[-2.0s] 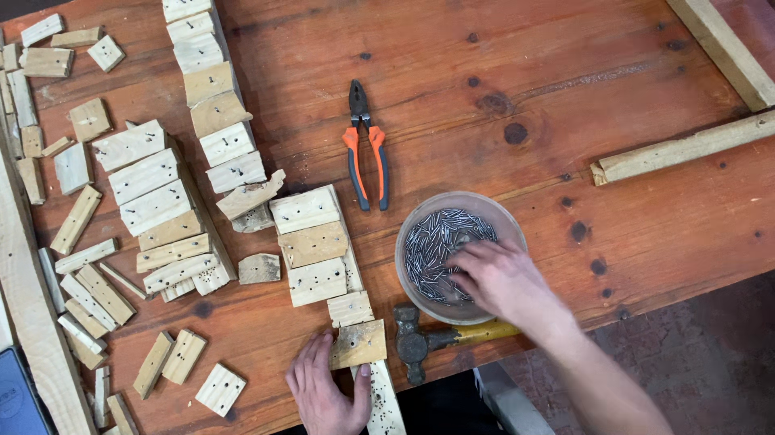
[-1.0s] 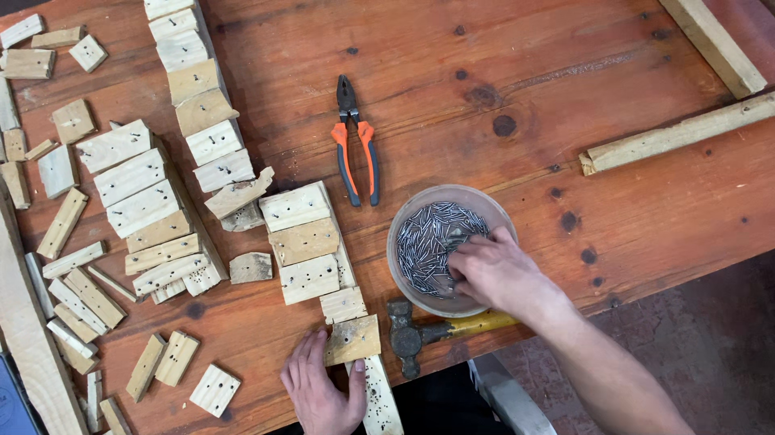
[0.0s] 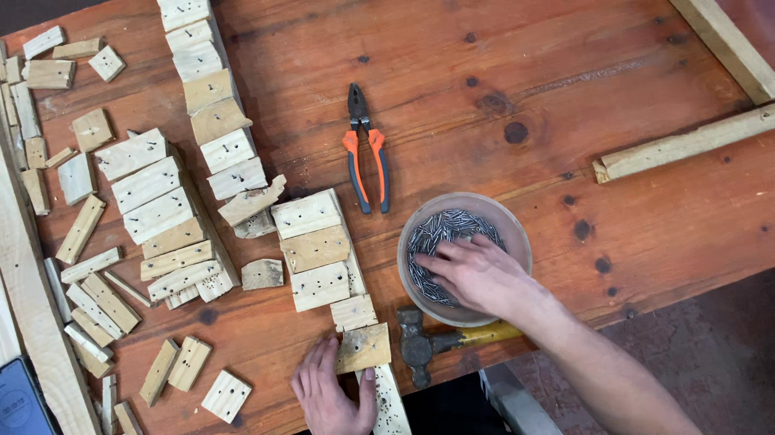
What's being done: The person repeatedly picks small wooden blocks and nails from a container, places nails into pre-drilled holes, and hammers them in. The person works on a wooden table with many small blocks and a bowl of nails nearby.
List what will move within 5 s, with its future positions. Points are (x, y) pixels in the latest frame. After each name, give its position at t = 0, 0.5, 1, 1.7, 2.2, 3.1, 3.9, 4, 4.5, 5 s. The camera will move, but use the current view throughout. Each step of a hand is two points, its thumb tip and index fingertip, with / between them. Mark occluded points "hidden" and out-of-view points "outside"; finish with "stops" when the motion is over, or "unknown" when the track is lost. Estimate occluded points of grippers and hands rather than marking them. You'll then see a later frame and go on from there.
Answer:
ball-peen hammer with yellow handle: (444, 342) (444, 342) (444, 342) (444, 342) (444, 342) (444, 342) (444, 342) (439, 350) (450, 360) (419, 365)
small steel nail: hidden hidden hidden (445, 273) (449, 270) (359, 386) hidden hidden hidden hidden
left hand: (368, 370)/(332, 340) (366, 367)/(333, 339) (364, 367)/(333, 339) (365, 370)/(333, 341) (366, 374)/(333, 343) (354, 394)/(356, 387) (355, 365)/(358, 359) (352, 358)/(350, 351) (348, 348)/(344, 349) (344, 354)/(343, 359)
right hand: (435, 279)/(417, 259) (441, 263)/(429, 253) (437, 275)/(433, 267) (447, 274)/(446, 274) (450, 275)/(450, 269) (362, 398)/(360, 371) (450, 370)/(449, 338) (448, 367)/(446, 335) (449, 377)/(451, 351) (415, 385)/(416, 367)

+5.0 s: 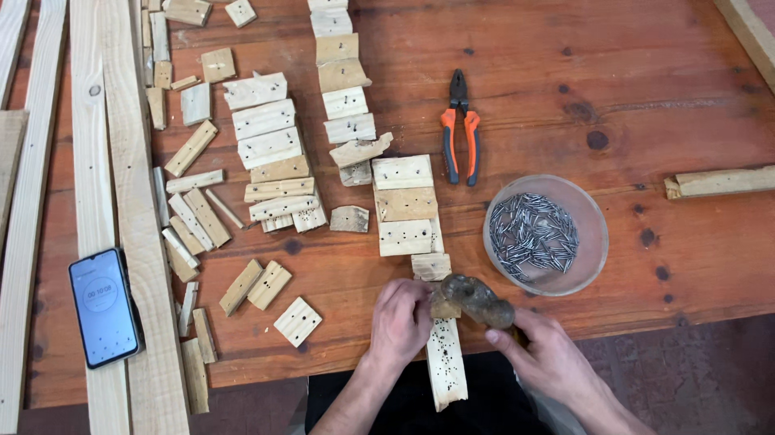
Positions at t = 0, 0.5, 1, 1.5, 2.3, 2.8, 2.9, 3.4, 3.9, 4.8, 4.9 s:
ball-peen hammer with yellow handle: (496, 315) (489, 316) (481, 312) (487, 314) (485, 317) (478, 308) (515, 311) (514, 304) (497, 305) (519, 320) (521, 322)
left hand: (422, 296)/(424, 298) (428, 295)/(425, 288) (423, 294)/(421, 294) (425, 295)/(420, 294) (426, 295)/(423, 288) (441, 314)/(421, 272) (442, 316)/(420, 268) (444, 317)/(419, 268) (447, 320)/(408, 270) stops
right hand: (490, 333)/(487, 321) (481, 331)/(473, 315) (478, 328)/(470, 309) (484, 332)/(478, 329) (479, 336)/(482, 346) (478, 329)/(474, 320) (515, 341)/(505, 327) (517, 331)/(506, 305) (501, 335)/(490, 317) (521, 345)/(521, 362) (523, 346)/(515, 352)

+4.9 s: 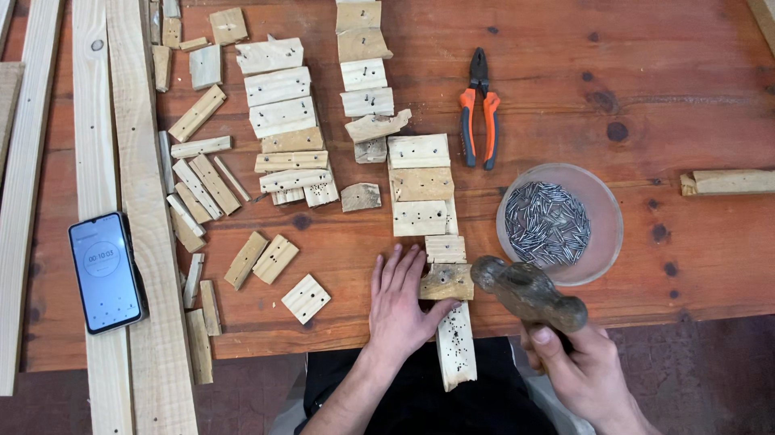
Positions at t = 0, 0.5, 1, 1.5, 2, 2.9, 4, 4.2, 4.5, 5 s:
ball-peen hammer with yellow handle: (539, 307) (489, 286) (526, 316) (510, 300) stops
tan wooden block with a knot: (446, 283) (446, 283) (448, 277) (436, 248) stops
pale square wooden block with holes: (305, 298) (305, 298) (305, 298) (305, 298) (331, 299) (445, 280) (451, 276) stops
pitted wooden plank topped with blocks: (441, 249) (441, 249) (443, 245) (433, 218) (435, 211) stops
small steel nail: (446, 278) (442, 266) (438, 255) (435, 243) stops
small steel nail: hidden hidden hidden hidden hidden hidden hidden hidden (540, 237) (464, 271)
left hand: (458, 300)/(423, 253) (460, 301)/(425, 256) (456, 298)/(450, 264) (439, 282)/(430, 253) (337, 320)/(314, 299) (456, 305)/(442, 281) (453, 296)/(438, 274) (455, 296)/(440, 273) (458, 298)/(444, 275) (463, 293)/(443, 270)
right hand: (540, 330)/(530, 336) (487, 304)/(491, 313) (526, 336)/(530, 300) (508, 314)/(504, 284) (508, 315)/(506, 284) (530, 290)/(539, 267) (520, 257)/(510, 242) (515, 254)/(518, 256) (541, 239)/(540, 236) (469, 275)/(466, 272)

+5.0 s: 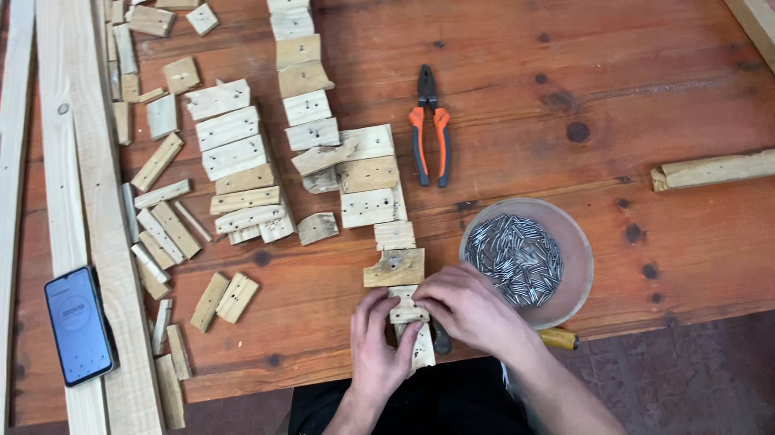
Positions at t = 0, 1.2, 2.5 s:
ball-peen hammer with yellow handle: (466, 330) (466, 330) (455, 317)
small steel nail: (414, 301) (398, 301) hidden
left hand: (418, 323)/(397, 300) (408, 311)/(403, 301) (410, 303)/(408, 303)
right hand: (419, 304)/(417, 301) (424, 312)/(402, 308) (462, 338)/(469, 334)

